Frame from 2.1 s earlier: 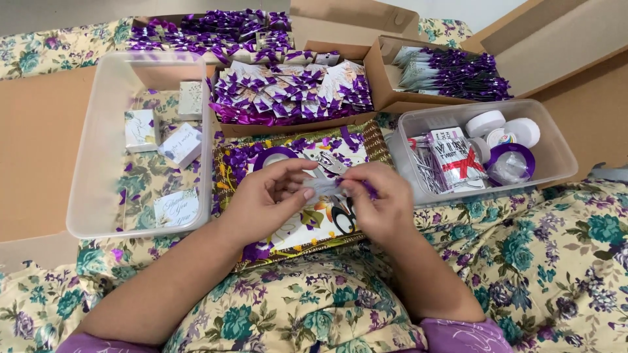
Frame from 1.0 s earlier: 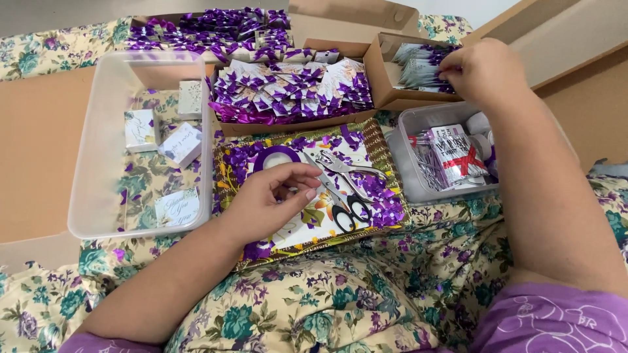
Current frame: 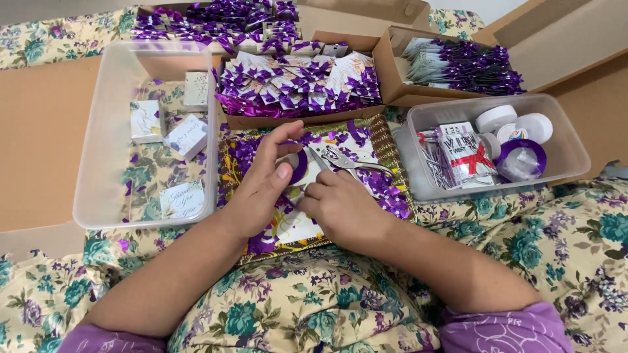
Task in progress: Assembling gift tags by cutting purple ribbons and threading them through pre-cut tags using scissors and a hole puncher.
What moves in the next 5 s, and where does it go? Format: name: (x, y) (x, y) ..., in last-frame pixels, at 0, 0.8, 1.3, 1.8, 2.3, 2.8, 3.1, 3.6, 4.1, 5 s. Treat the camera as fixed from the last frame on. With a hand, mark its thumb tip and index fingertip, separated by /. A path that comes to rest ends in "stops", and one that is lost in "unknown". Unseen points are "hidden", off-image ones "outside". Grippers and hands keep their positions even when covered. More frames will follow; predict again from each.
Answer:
short purple ribbon strip: (297, 201) (337, 179) (327, 177) (328, 181) stops
left hand: (288, 162)/(301, 121) (322, 202)/(326, 162) (303, 191)/(320, 182) (313, 194)/(320, 194) (315, 197)/(317, 155) (312, 196)/(315, 154) (312, 189)/(315, 154) (313, 195)/(315, 154) (313, 196)/(319, 159) (314, 191)/(314, 155)
right hand: (307, 207)/(306, 206) (340, 186)/(341, 176) (338, 176)/(343, 171) (343, 166)/(356, 148) (347, 165)/(356, 139) (342, 171)/(355, 139) (348, 168)/(362, 137) (348, 170)/(357, 140) (349, 170)/(354, 141) (352, 174)/(363, 132)

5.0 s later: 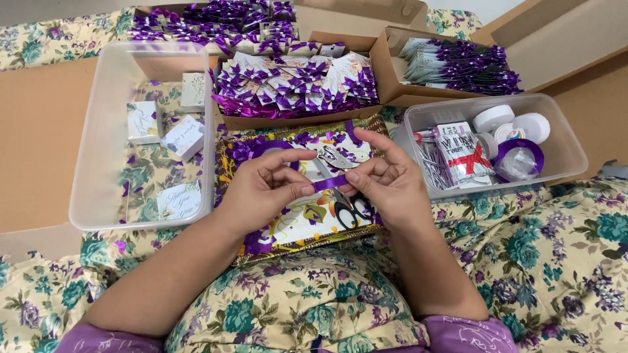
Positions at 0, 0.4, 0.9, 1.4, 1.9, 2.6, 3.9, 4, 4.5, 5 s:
short purple ribbon strip: (330, 182) (332, 188) (331, 195) (293, 150) (290, 148) (309, 164) (322, 194) (326, 194) (324, 177) (319, 192)
black-handled scissors: (338, 194) (338, 194) (338, 194) (337, 191) (347, 192) (354, 206) (343, 221) (339, 226) (371, 161) (343, 179)
left hand: (313, 191)/(313, 155) (317, 192)/(323, 165) (315, 211)/(326, 214) (301, 174)/(310, 162) (286, 166)/(295, 146) (301, 191)/(312, 174) (312, 224)/(320, 208) (311, 224)/(323, 206) (315, 230)/(334, 174) (317, 201)/(330, 183)
right hand: (351, 174)/(362, 132) (347, 180)/(355, 137) (337, 187)/(333, 165) (341, 211)/(338, 179) (360, 211)/(360, 188) (363, 236)/(351, 200) (361, 261)/(334, 220) (361, 264)/(336, 224) (330, 197)/(348, 168) (320, 207)/(329, 183)

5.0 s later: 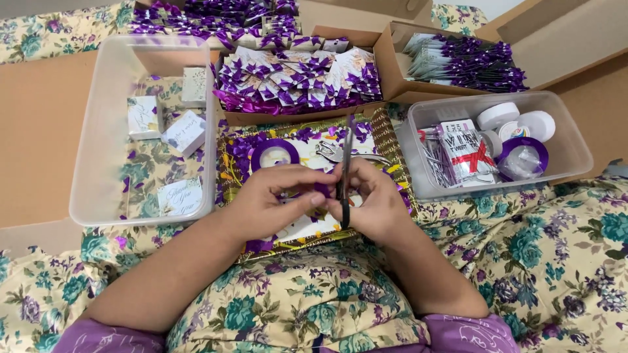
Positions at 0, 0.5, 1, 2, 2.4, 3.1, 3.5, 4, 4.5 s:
short purple ribbon strip: (322, 189) (316, 183) (317, 183) (318, 183) (313, 187) (313, 186) (309, 186) stops
black-handled scissors: (346, 176) (376, 162) (366, 169) (372, 168) (365, 166) (370, 162) (340, 186) (333, 194) (336, 191)
left hand: (320, 198)/(333, 181) (306, 176)/(306, 160) (305, 180)/(303, 166) (306, 178)/(309, 160) (320, 199)/(326, 182) (316, 193)/(319, 187) (307, 178)/(311, 177) stops
right hand: (323, 204)/(332, 180) (332, 198)/(344, 168) (326, 197)/(341, 182) (330, 191)/(348, 176) (329, 193)/(342, 176) (332, 189)/(344, 174) (321, 214)/(342, 172) (321, 214)/(338, 179) (325, 207)/(344, 184)

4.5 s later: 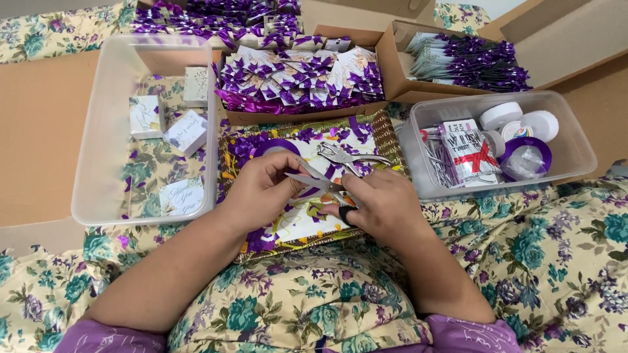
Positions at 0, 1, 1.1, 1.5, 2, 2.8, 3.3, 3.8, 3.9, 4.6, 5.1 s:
short purple ribbon strip: (306, 187) (310, 186) (314, 183) (317, 174) (329, 194) (331, 197) (329, 209) (323, 187) (321, 185) stops
left hand: (307, 177)/(307, 177) (304, 182)/(307, 177) (307, 180)/(310, 174) (311, 181)/(314, 161) (319, 204)/(319, 204) (318, 198)/(325, 201) (317, 217)/(326, 212) (315, 198)/(315, 187) (316, 194)/(314, 183) (311, 194)/(311, 173) (311, 195)/(313, 176)
right hand: (325, 207)/(344, 184) (329, 207)/(345, 189) (330, 208)/(346, 190) (340, 218)/(353, 180) (343, 196)/(333, 190) (348, 193)/(342, 194) (343, 201)/(336, 200) (326, 199)/(334, 192) (324, 196)/(333, 189) (323, 193)/(323, 185) (323, 196)/(322, 182)

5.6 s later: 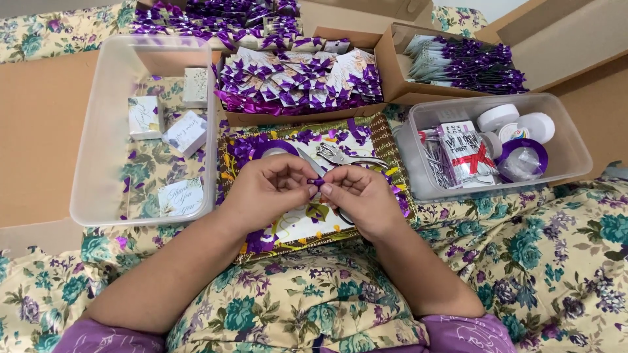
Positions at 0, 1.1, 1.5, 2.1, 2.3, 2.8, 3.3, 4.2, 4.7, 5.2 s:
silver twist tie: hidden hidden hidden (450, 144) (465, 127) (324, 169) (318, 165) (321, 193) (319, 197) (322, 198)
right hand: (325, 190)/(324, 183) (428, 146)/(426, 139) (437, 172)/(430, 153) (459, 150)/(461, 143) (472, 132)/(475, 118) (327, 174)/(330, 152) (317, 186)/(323, 152) (317, 193)/(325, 144) (321, 185)/(321, 177) (322, 180)/(320, 158)

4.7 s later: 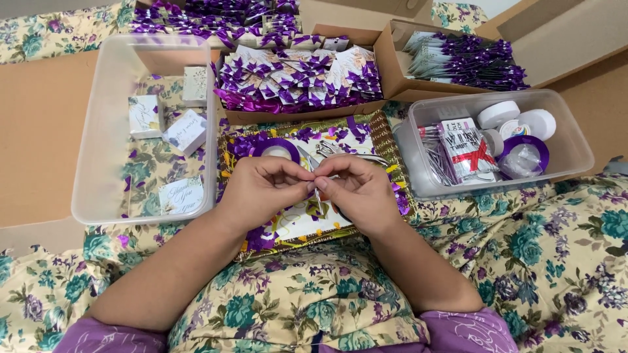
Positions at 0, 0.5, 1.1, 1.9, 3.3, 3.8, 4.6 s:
left hand: (309, 190)/(309, 179) (312, 194)/(313, 183) (308, 187)/(308, 177) (306, 190)/(302, 174) (303, 181)/(296, 162) (303, 180)/(295, 144) (308, 190)/(309, 177)
right hand: (319, 184)/(320, 176) (320, 180)/(319, 157) (326, 184)/(318, 184) (328, 186)/(324, 175) (312, 204)/(306, 207) (311, 206)/(305, 212) (320, 196)/(317, 193)

